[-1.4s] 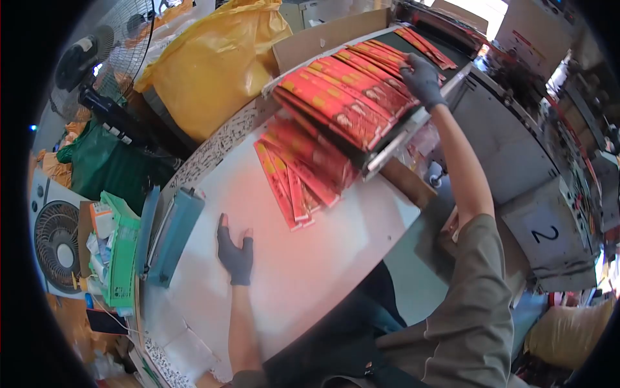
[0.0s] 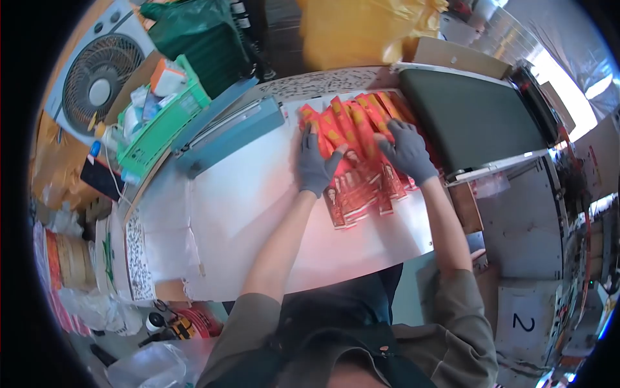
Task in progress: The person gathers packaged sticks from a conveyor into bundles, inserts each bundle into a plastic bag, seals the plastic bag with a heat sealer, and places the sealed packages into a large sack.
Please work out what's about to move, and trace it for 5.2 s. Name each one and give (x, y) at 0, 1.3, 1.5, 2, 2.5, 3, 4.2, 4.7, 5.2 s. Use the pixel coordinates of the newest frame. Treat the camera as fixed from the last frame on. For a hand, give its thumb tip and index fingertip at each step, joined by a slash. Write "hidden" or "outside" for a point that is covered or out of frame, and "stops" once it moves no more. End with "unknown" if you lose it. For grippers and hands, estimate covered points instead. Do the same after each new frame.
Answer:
bundle of red packaged sticks: (360, 157) (283, 220) (288, 245) (285, 302) (272, 303) (275, 299) (282, 287) (230, 233) (234, 224)
clear plastic bag: hidden hidden hidden hidden (181, 252) (173, 244) (263, 264) (225, 225) (230, 212)
left hand: (342, 148)/(310, 126) (281, 290)/(220, 203) (289, 299)/(220, 218) (247, 274)/(234, 244) (163, 251)/(163, 249) (184, 260)/(197, 264) (260, 327)/(263, 324) (140, 264)/(137, 249) (215, 244)/(206, 204)
right hand: (381, 137)/(394, 123) (278, 291)/(307, 166) (258, 320)/(305, 185) (237, 268)/(232, 269) (233, 266)/(231, 267) (229, 266)/(221, 258) (316, 311)/(313, 298) (279, 190)/(290, 171) (183, 167)/(182, 141)

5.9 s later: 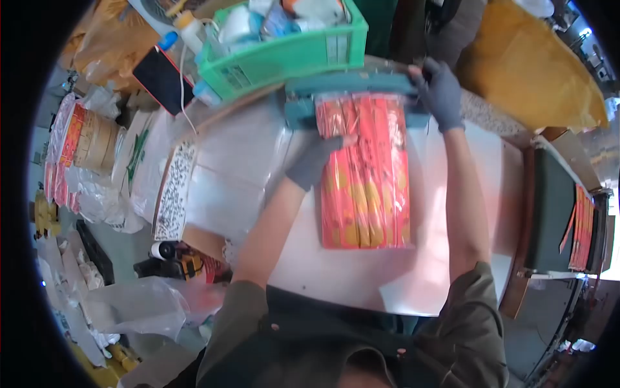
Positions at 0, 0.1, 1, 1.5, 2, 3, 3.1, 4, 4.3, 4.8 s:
bundle of red packaged sticks: (365, 173) (365, 171) (320, 206) stops
bundle of red packaged sticks: (580, 228) (580, 228) (580, 228) (580, 228) (580, 228) (580, 228) (580, 228) (580, 228) (580, 228) (540, 214)
clear plastic bag: (365, 167) (365, 167) (322, 198) stops
left hand: (353, 142)/(354, 128) (355, 135)/(356, 120) (284, 232)/(271, 209) (324, 258)/(320, 241) (98, 260)/(86, 243) (388, 282)/(393, 271) (388, 282)/(393, 272) (102, 206)/(96, 196) (289, 266)/(297, 246) (401, 252)/(404, 234)
right hand: (411, 76)/(420, 78) (412, 71)/(421, 73) (434, 205)/(426, 199) (437, 213)/(429, 206) (437, 213)/(429, 206) (438, 213)/(430, 205) (438, 213)/(430, 205) (433, 208)/(432, 204) (461, 207)/(464, 201) (577, 221)/(585, 220)

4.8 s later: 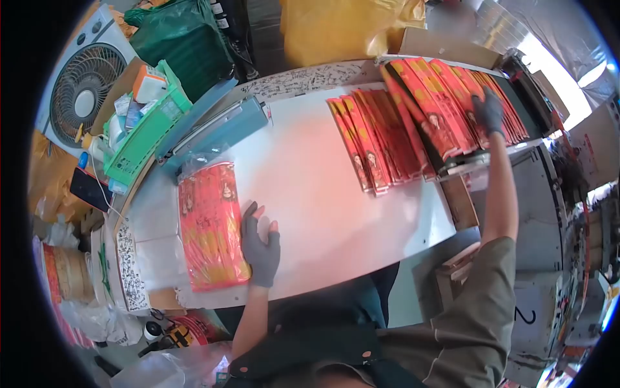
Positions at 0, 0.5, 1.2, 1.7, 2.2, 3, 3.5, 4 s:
bundle of red packaged sticks: (426, 116) (394, 133) (323, 170) (303, 199) (252, 345) (187, 382) outside (270, 350)
single red packaged stick: hidden hidden hidden hidden hidden (333, 360) (333, 360) (333, 384)
left hand: (277, 226)/(268, 210) (335, 156)/(320, 135) (341, 143)/(306, 121) (338, 145)/(306, 126) (312, 313)/(300, 276) (300, 303)/(270, 255) (301, 294)/(291, 260) (312, 376)/(335, 366)
right hand: (473, 93)/(483, 86) (496, 103)/(508, 102) (409, 105)/(408, 92) (358, 121)/(370, 110) (329, 313)/(326, 277) (287, 295)/(300, 229) (274, 277)/(267, 264) (287, 255)/(285, 253)

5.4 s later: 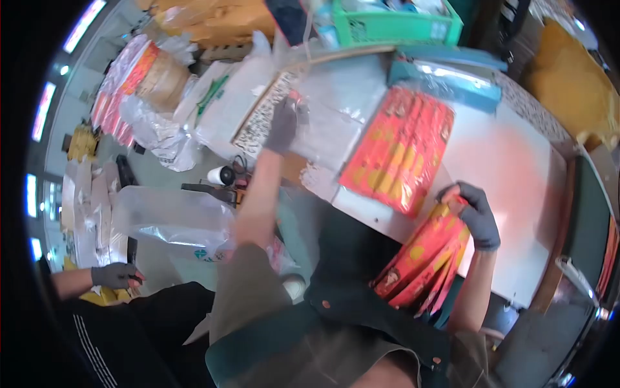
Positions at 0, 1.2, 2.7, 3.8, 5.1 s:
bundle of red packaged sticks: (399, 148) (399, 148) (399, 148) (378, 174) (149, 177)
bundle of red packaged sticks: (428, 257) (435, 252) (446, 152) (425, 137) (125, 201)
clear plastic bag: (401, 144) (401, 144) (401, 144) (378, 175) (147, 171)
clear plastic bag: (320, 131) (443, 236) (449, 144) (428, 129) (122, 193)
teal heat sealer: (447, 79) (447, 79) (453, 67) (445, 71) (445, 71)
large translucent plastic sack: (184, 223) (184, 223) (184, 223) (184, 223) (208, 226)
left hand: (292, 102)/(298, 107) (397, 293)/(385, 283) (450, 119)/(448, 109) (418, 100)/(397, 80) (121, 214)/(121, 205)
right hand: (452, 206)/(446, 203) (421, 282)/(440, 259) (486, 42)/(508, 32) (458, 115)/(471, 96) (141, 221)/(133, 192)

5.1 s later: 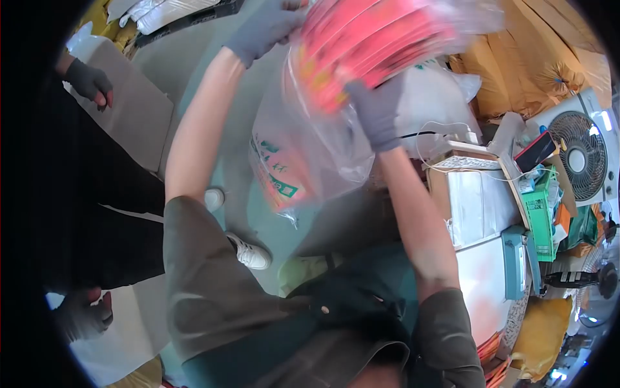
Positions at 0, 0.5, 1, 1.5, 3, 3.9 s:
bundle of red packaged sticks: (489, 359) (489, 359) (489, 359) (483, 386) (501, 348) (481, 323)
large translucent plastic sack: (310, 141) (322, 122) stops
left hand: (304, 16)/(303, 8) (334, 10)/outside (520, 229)/(541, 211) (484, 322)/(498, 313) (500, 339)/(510, 319) (471, 335)/(482, 314)
right hand: (345, 78)/(378, 47) (410, 126)/(397, 110) (514, 360)/(513, 361) outside (491, 333)/(492, 331) (466, 337)/(462, 330)

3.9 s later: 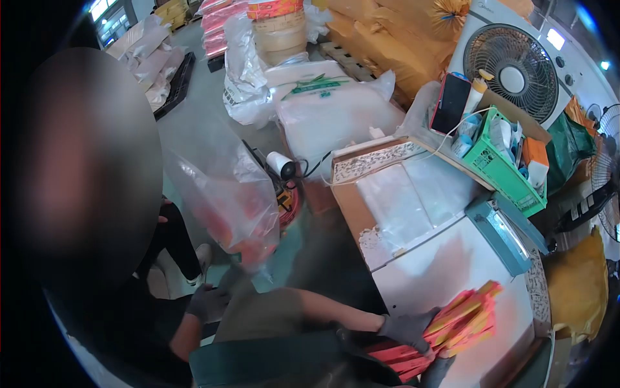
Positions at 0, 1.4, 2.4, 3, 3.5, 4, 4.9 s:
bundle of red packaged sticks: (448, 332) (393, 340) (399, 337) (404, 335) (414, 319) (467, 361) (415, 270)
clear plastic bag: hidden hidden (419, 237) (439, 286) (426, 301) (504, 324) (485, 318)
left hand: (437, 349)/(452, 319) (427, 312)/(440, 299) (432, 274)/(432, 280) (419, 340)/(421, 325) (381, 350)/(374, 337) (540, 334)/(545, 317) (296, 76)/(284, 65)
right hand: (453, 346)/(453, 338) (453, 313)/(447, 308) (449, 304)/(446, 293) (459, 315)/(457, 296) (416, 339)/(411, 335) (538, 355)/(541, 350) (532, 324)/(536, 318)

